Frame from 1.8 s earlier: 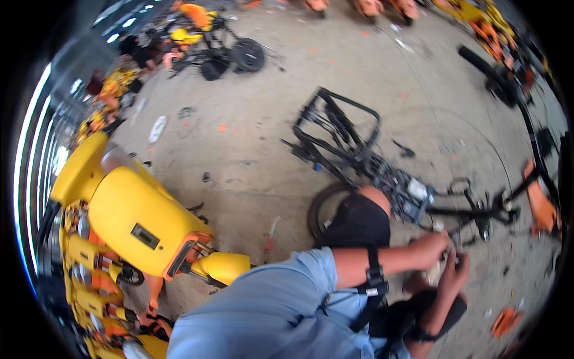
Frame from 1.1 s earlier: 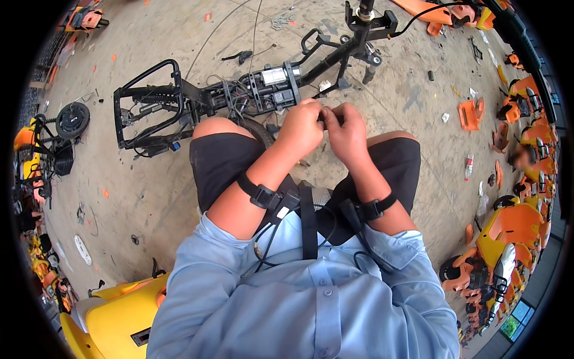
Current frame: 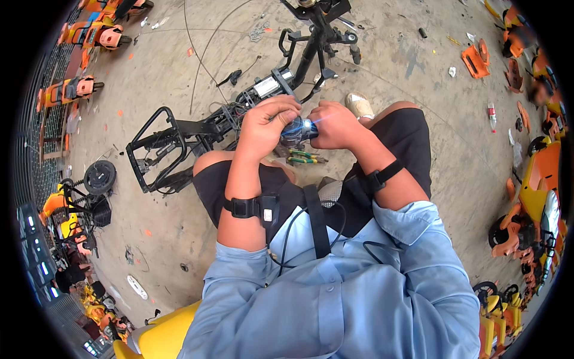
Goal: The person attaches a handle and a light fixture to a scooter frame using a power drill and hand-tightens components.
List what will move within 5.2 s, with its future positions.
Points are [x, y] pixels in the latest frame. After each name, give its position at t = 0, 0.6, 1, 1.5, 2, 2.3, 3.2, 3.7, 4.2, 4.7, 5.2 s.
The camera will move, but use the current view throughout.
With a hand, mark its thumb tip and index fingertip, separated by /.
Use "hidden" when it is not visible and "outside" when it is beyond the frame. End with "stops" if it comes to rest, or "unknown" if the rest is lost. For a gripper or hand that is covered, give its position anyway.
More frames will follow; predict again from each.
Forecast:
gray and black cordless drill: [298, 132] [292, 140] [290, 131] [312, 122] [294, 135] [298, 122] [297, 123] [301, 122] [292, 118] [293, 114] [296, 113]
metal screwdriver bit: hidden hidden hidden [313, 92] [414, 42] [305, 91] [305, 99] [303, 98] [299, 101] [301, 96] [304, 93]
left hand: [295, 114]/[297, 111] [294, 111]/[297, 114] [258, 91]/[270, 84] [320, 125]/[297, 96] [304, 134]/[283, 108] [307, 126]/[282, 99] [309, 129]/[285, 99] [313, 125]/[287, 97] [306, 124]/[282, 97] [308, 123]/[284, 95] [314, 121]/[288, 94]
right hand: [316, 142]/[318, 129] [317, 151]/[318, 142] [311, 151]/[313, 136] [318, 91]/[311, 88] [407, 43]/[393, 42] [316, 87]/[313, 83] [309, 97]/[308, 92] [305, 96]/[305, 91] [298, 114]/[296, 101] [300, 103]/[302, 85] [302, 102]/[312, 74]

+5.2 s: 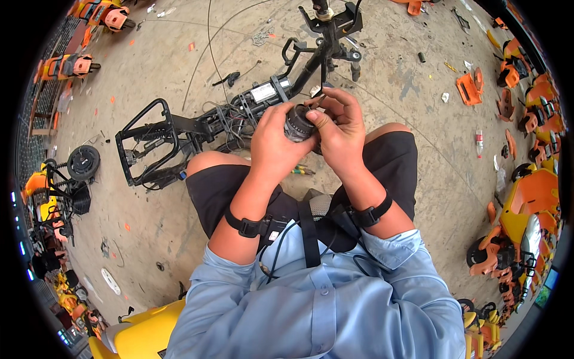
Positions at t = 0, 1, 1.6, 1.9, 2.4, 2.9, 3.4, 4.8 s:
gray and black cordless drill: [300, 125] [302, 124] [310, 126] [312, 126] [300, 106] [367, 89] [458, 101] [437, 62]
left hand: [316, 134]/[295, 105] [318, 132]/[297, 103] [319, 135]/[303, 105] [319, 135]/[302, 106] [316, 106]/[287, 92] [320, 86]/[349, 87] [407, 73]/[414, 50] [444, 104]/[433, 67]
right hand: [309, 114]/[323, 89] [313, 116]/[321, 94] [322, 106]/[318, 102] [325, 106]/[322, 100] [320, 127]/[320, 94] [333, 122]/[325, 91] [414, 98]/[432, 76] unknown

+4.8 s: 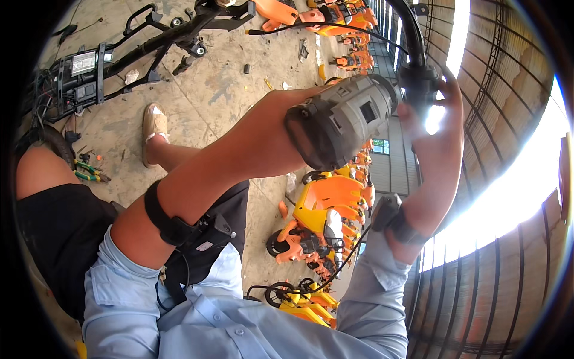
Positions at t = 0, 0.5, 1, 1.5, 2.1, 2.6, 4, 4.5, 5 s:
gray and black cordless drill: [339, 118] [337, 115] [339, 109] [343, 112] [353, 129] [341, 127] [342, 137] [341, 134] [363, 151]
left hand: [329, 153]/[332, 120] [331, 157]/[334, 119] [331, 150]/[333, 115] [334, 151]/[340, 109] [335, 154]/[348, 104] [333, 153]/[347, 109] [328, 149]/[346, 110] [330, 149]/[347, 105] [344, 165]/[350, 108]
right hand: [399, 105]/[439, 76] [395, 94]/[414, 70] [393, 94]/[414, 71] [395, 95]/[417, 73] [392, 103]/[415, 76] [390, 109]/[414, 80] [389, 116]/[409, 85] [390, 108]/[411, 80] [393, 107]/[415, 79]

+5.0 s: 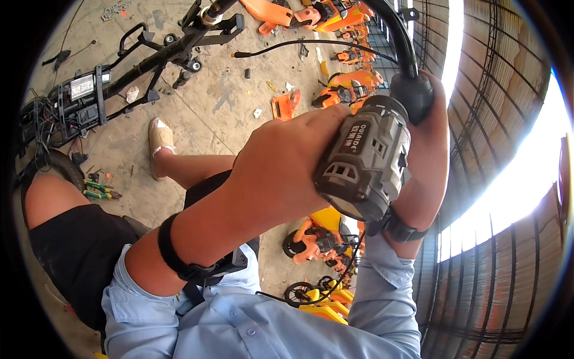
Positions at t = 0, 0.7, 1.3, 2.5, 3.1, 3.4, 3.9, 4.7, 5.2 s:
gray and black cordless drill: [365, 158] [356, 159] [367, 157] [373, 182] [328, 174] [319, 178] [308, 169] [294, 97] [294, 73]
metal screwdriver bit: hidden hidden hidden hidden [380, 102] [375, 100] [367, 92] hidden hidden
small dark screw: hidden hidden hidden hidden hidden [433, 172] [412, 164] hidden hidden
left hand: [347, 174]/[349, 113] [335, 176]/[342, 109] [350, 177]/[352, 112] [350, 190]/[352, 120] [304, 150]/[340, 124] [297, 135]/[339, 125] [288, 144]/[318, 136] [316, 134]/[321, 112] [324, 110]/[330, 85]
right hand: [395, 106]/[415, 74] [395, 112]/[416, 79] [394, 111]/[421, 77] [404, 105]/[430, 71] [428, 157]/[469, 134] [414, 165]/[477, 143] [390, 167]/[423, 173] [406, 151]/[399, 125] [397, 112]/[401, 107]

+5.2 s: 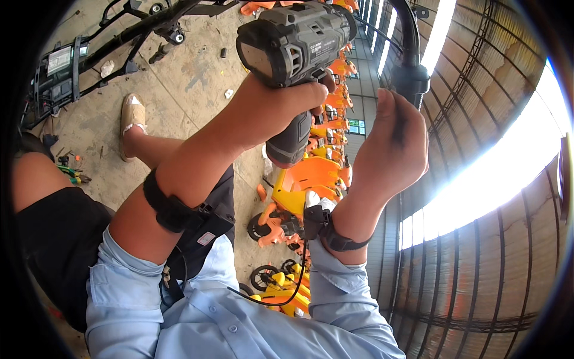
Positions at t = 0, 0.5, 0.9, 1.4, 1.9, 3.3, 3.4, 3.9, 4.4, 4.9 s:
gray and black cordless drill: [294, 54] [303, 58] [306, 57] [303, 54] [301, 47] [290, 44] [289, 45] [286, 48] [258, 49] [256, 82]
left hand: [321, 93]/[326, 70] [323, 97]/[331, 86] [324, 97]/[330, 87] [323, 93]/[327, 83] [320, 86]/[326, 78] [315, 79]/[322, 69] [314, 78]/[320, 69] [304, 85]/[314, 67] [271, 92]/[291, 68] [253, 152]/[268, 116]
right hand: [387, 102]/[392, 99] [393, 105]/[403, 107] [392, 97]/[395, 98] [388, 89]/[393, 100] [394, 84]/[396, 102] [388, 83]/[394, 95] [391, 82]/[397, 95] [398, 95]/[404, 104] [334, 98]/[324, 88] [309, 119]/[297, 93]

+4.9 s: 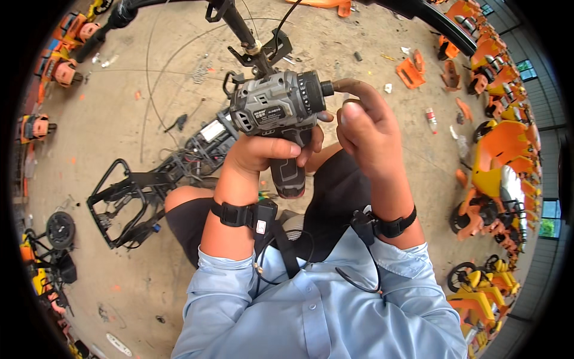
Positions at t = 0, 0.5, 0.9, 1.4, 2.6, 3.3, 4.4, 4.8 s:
gray and black cordless drill: [278, 109] [261, 156] [255, 161] [279, 153] [273, 156] [272, 158] [271, 148] [261, 154]
metal screwdriver bit: [341, 87] [310, 131] [305, 141] hidden hidden hidden hidden hidden
left hand: [294, 153]/[321, 118] [277, 189]/[290, 151] [264, 188]/[273, 146] [281, 165]/[275, 140] [267, 152]/[264, 142] [275, 156]/[272, 144] [268, 151]/[263, 144] [252, 152]/[243, 148]
right hand: [342, 105]/[332, 87] [292, 138]/[291, 129] [284, 150]/[291, 138] [277, 149]/[275, 140] [268, 142]/[274, 144] [272, 147]/[280, 148] [280, 133]/[282, 130] [281, 136]/[286, 134]

